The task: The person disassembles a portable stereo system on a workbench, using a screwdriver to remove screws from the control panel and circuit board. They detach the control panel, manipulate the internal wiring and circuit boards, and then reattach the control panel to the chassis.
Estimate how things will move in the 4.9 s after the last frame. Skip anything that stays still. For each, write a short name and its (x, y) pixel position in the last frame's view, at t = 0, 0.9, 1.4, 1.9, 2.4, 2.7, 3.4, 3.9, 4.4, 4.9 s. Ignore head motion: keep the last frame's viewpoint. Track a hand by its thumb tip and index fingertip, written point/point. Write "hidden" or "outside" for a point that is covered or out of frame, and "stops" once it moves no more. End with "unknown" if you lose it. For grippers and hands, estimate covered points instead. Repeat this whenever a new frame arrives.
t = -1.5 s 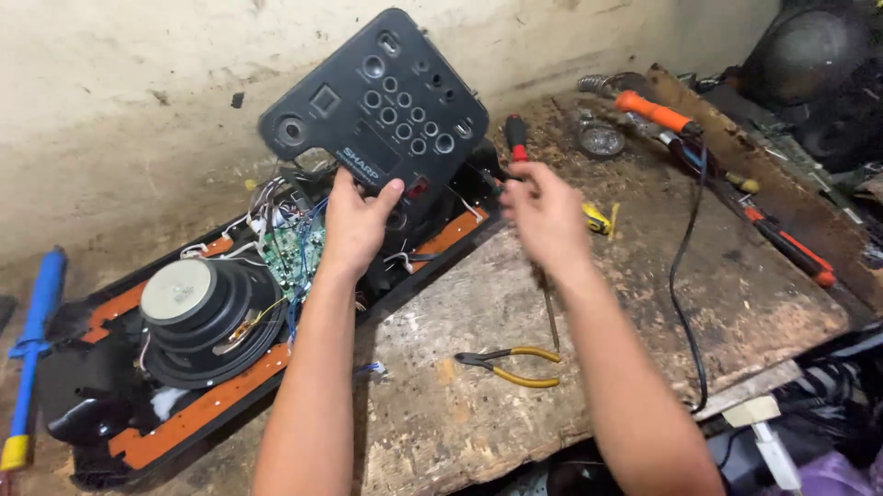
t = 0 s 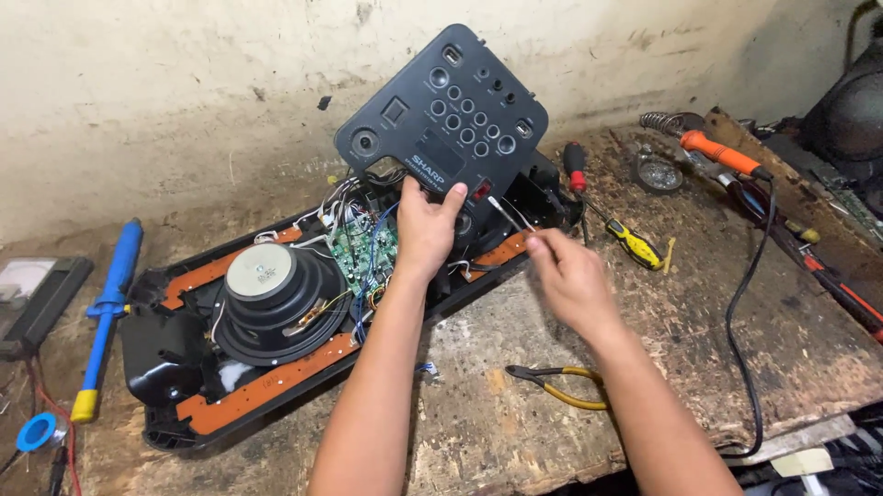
flathead screwdriver with amber handle: (530, 234) (506, 244) (512, 249) (519, 245) (518, 249) (527, 250) (532, 247) (532, 243) (533, 247) (541, 233)
left hand: (463, 185)/(441, 179) (470, 195)/(439, 190) (471, 197)/(439, 190) (471, 197)/(438, 191) (471, 198)/(439, 191) (473, 201)/(443, 192) (477, 202)/(450, 196) (472, 204)/(447, 196) (475, 203)/(448, 196) (480, 204)/(450, 199)
right hand: (531, 248)/(524, 248) (504, 255)/(501, 262) (516, 261)/(500, 265) (513, 257)/(514, 254) (516, 260)/(509, 259) (522, 256)/(517, 254) (519, 254)/(521, 249) (525, 248)/(511, 247) (531, 244)/(510, 246) (528, 241)/(527, 233)

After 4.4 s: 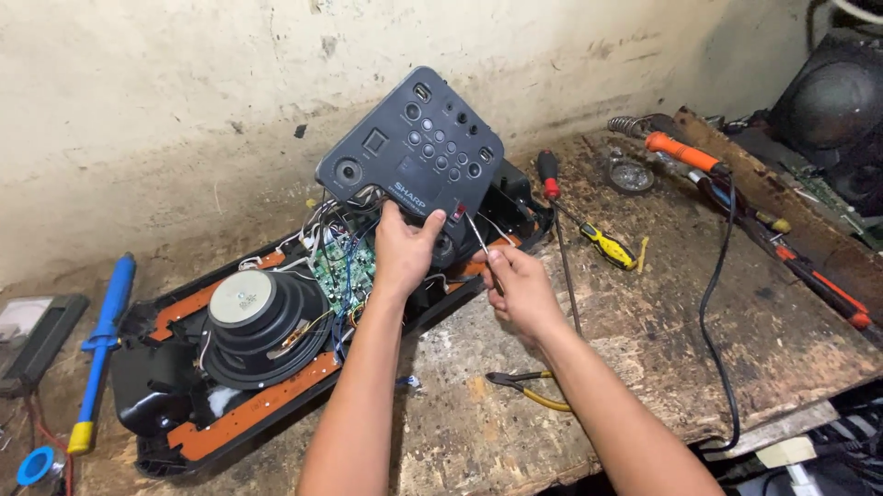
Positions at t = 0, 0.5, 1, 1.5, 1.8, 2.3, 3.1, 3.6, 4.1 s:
black control panel with green circuit board: (415, 147) (416, 147) (418, 144) (438, 151) (433, 151) (415, 146) (456, 169) (524, 254) (511, 272)
flathead screwdriver with amber handle: (488, 256) (493, 243) (541, 238) (566, 288) (566, 288) (566, 288) (566, 288) hidden hidden
blue wires with white connector: (345, 282) (345, 282) (345, 282) (345, 282) (344, 303) (580, 207) (628, 317) (598, 380) (598, 380)
thin black wire with yellowish connector: hidden hidden hidden hidden hidden hidden hidden (425, 265) (412, 305)
red cut-out insulating sheet: hidden hidden hidden (358, 141) (354, 141) (367, 145) (388, 151) (410, 165) (414, 167)
left hand: (439, 217)/(415, 212) (443, 218)/(416, 214) (445, 216)/(417, 210) (447, 223)/(424, 218) (443, 220)/(419, 214) (434, 215)/(410, 220) (447, 233)/(430, 227) (454, 260)/(468, 221) (457, 252)/(439, 240)
right hand: (495, 253)/(476, 256) (490, 250)/(491, 243) (528, 243)/(535, 225) (457, 230)/(471, 210) (474, 231)/(488, 215) (702, 226)/(687, 199) (699, 188)/(683, 176) (583, 214)/(565, 209) (568, 228)/(562, 224)

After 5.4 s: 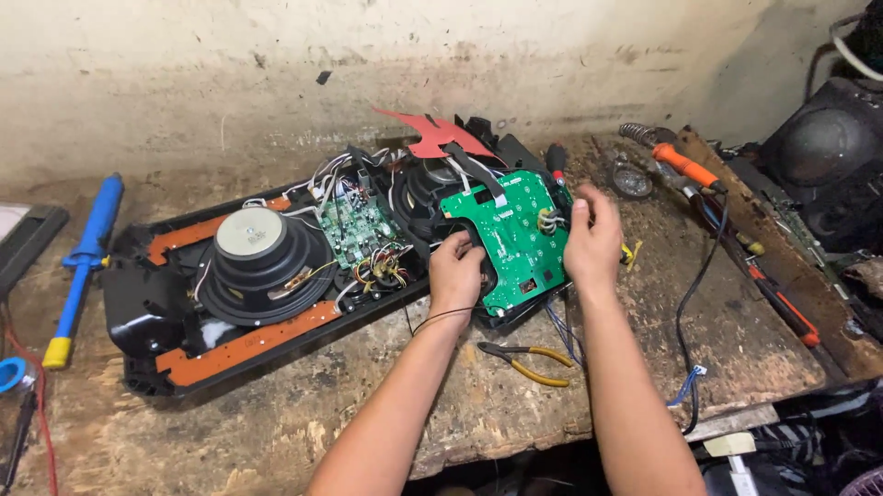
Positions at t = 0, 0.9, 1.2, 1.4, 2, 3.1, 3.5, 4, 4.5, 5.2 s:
black control panel with green circuit board: (513, 241) (505, 237) (498, 234) (510, 235) (510, 234) (495, 216) (500, 217) (502, 217) (503, 222) (511, 228)
thin black wire with yellowish connector: (441, 316) (447, 318) (447, 312) (449, 313) (451, 316) (465, 271) (479, 279) (455, 299) (469, 288) (463, 287)
red cut-out insulating sheet: (439, 135) (439, 135) (439, 135) (439, 135) (439, 135) (400, 127) (407, 130) (408, 133) (416, 134) (430, 138)
left hand: (477, 249)/(476, 234) (487, 250)/(471, 230) (481, 250)/(467, 227) (482, 253)/(465, 225) (479, 254)/(465, 228) (484, 238)/(470, 204) (496, 242)/(476, 204) (471, 239)/(467, 203) (493, 242)/(475, 225) (497, 254)/(484, 233)
right hand: (578, 203)/(582, 190) (466, 235)/(502, 185) (463, 229)/(495, 190) (524, 171)/(517, 157) (521, 148)/(521, 164) (497, 217)/(521, 206) (498, 240)/(507, 204) (507, 234)/(516, 205) (497, 253)/(514, 225) (498, 261)/(522, 230)

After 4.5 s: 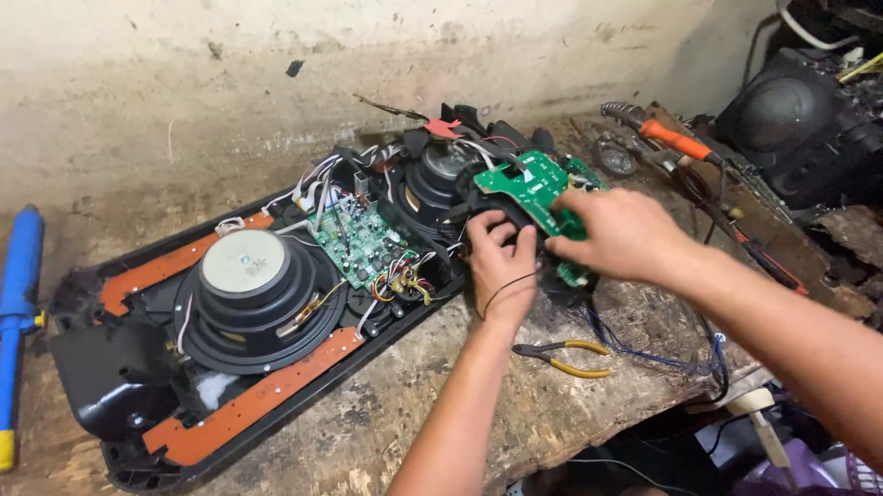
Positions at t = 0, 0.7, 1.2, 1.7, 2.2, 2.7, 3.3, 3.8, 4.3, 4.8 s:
black control panel with green circuit board: (541, 209) (544, 215) (538, 222) (549, 216) (553, 206) (566, 196) (570, 175) (587, 139) (580, 173) (566, 187)
thin black wire with yellowish connector: (506, 285) (495, 284) (498, 286) (497, 272) (495, 232) (499, 254) (505, 267) (540, 256) (502, 239) (494, 249)
red cut-out insulating sheet: (421, 121) (439, 124) (425, 128) (412, 132) (410, 125) (418, 111) (416, 115) (406, 106) (407, 110) (420, 116)
left hand: (528, 232)/(501, 216) (530, 244)/(507, 224) (531, 241)/(508, 228) (534, 226)/(512, 217) (520, 181)/(528, 218) (526, 170)/(496, 151) (533, 171)/(495, 143) (547, 189)/(551, 171) (529, 163)/(469, 127) (527, 178)/(488, 146)
right hand: (547, 244)/(555, 212) (543, 253)/(559, 216) (543, 248)/(559, 217) (569, 231)/(560, 205) (576, 216)/(560, 192) (565, 200)/(565, 180) (563, 169)/(578, 172) (573, 123)/(577, 124) (557, 154)/(579, 152) (559, 183)/(578, 183)

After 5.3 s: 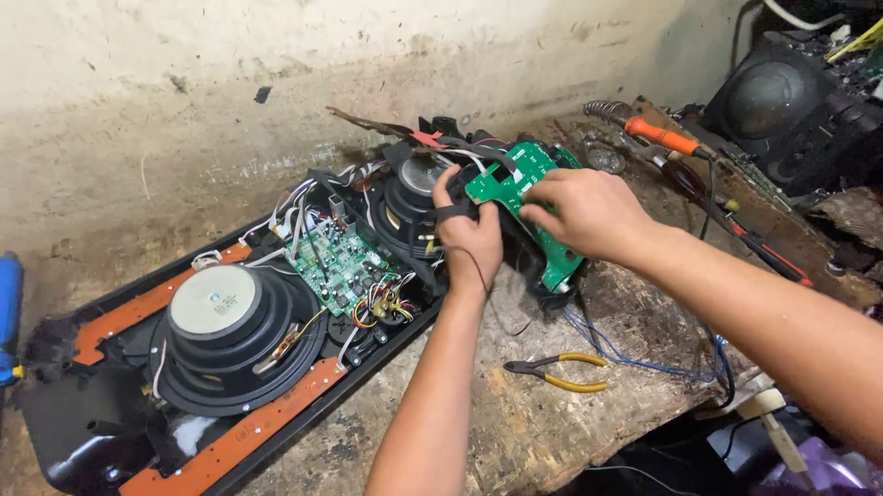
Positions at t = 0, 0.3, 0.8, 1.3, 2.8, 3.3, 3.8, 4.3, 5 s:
black control panel with green circuit board: (531, 214) (527, 218) (535, 215) (534, 219) (535, 231) stops
thin black wire with yellowish connector: (483, 282) (481, 299) (469, 322) (456, 309) (456, 369) (413, 383) (451, 321) (463, 318) (454, 321)
left hand: (487, 204)/(455, 166) (490, 205)/(457, 167) (486, 204)/(458, 170) (490, 199)/(456, 165) (485, 388)/(480, 386) (333, 483)/(323, 468) (478, 383)/(446, 369) (468, 376)/(449, 345) (432, 348)/(412, 304)
right hand: (531, 206)/(533, 202) (546, 175)/(538, 167) (579, 173)/(571, 164) (591, 170)/(582, 164) stops

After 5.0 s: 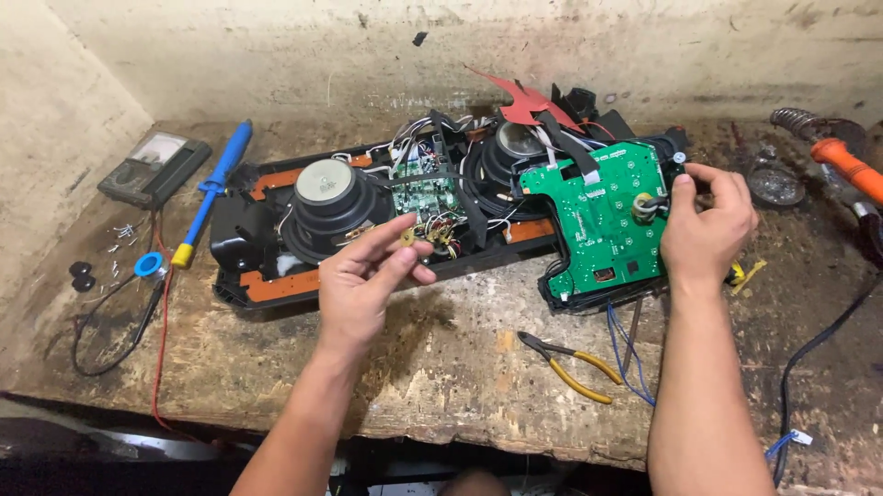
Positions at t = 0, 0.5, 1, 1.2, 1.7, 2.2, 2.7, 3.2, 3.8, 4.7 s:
black control panel with green circuit board: (604, 222) (598, 226) (607, 232) (607, 230) (611, 227) (605, 228) (608, 230) (585, 158) (609, 99) (569, 125)
thin black wire with yellowish connector: (469, 262) (502, 302) stops
left hand: (410, 255)/(411, 217) (405, 233)/(414, 194) (641, 164)/(625, 149) (644, 154)/(631, 146) (624, 172)/(624, 138) (562, 336)/(552, 302) (534, 301)/(533, 302) (544, 159)/(539, 148) (573, 83)/(586, 56) (538, 98)/(529, 70)
right hand: (688, 179)/(686, 172) (684, 180)/(689, 172) (687, 180)/(692, 177) (683, 181)/(693, 177) (680, 178)/(690, 177) (687, 180)/(698, 179) (682, 180)/(693, 167) (627, 158)/(646, 146) (621, 37)/(645, 14) (623, 79)/(644, 71)

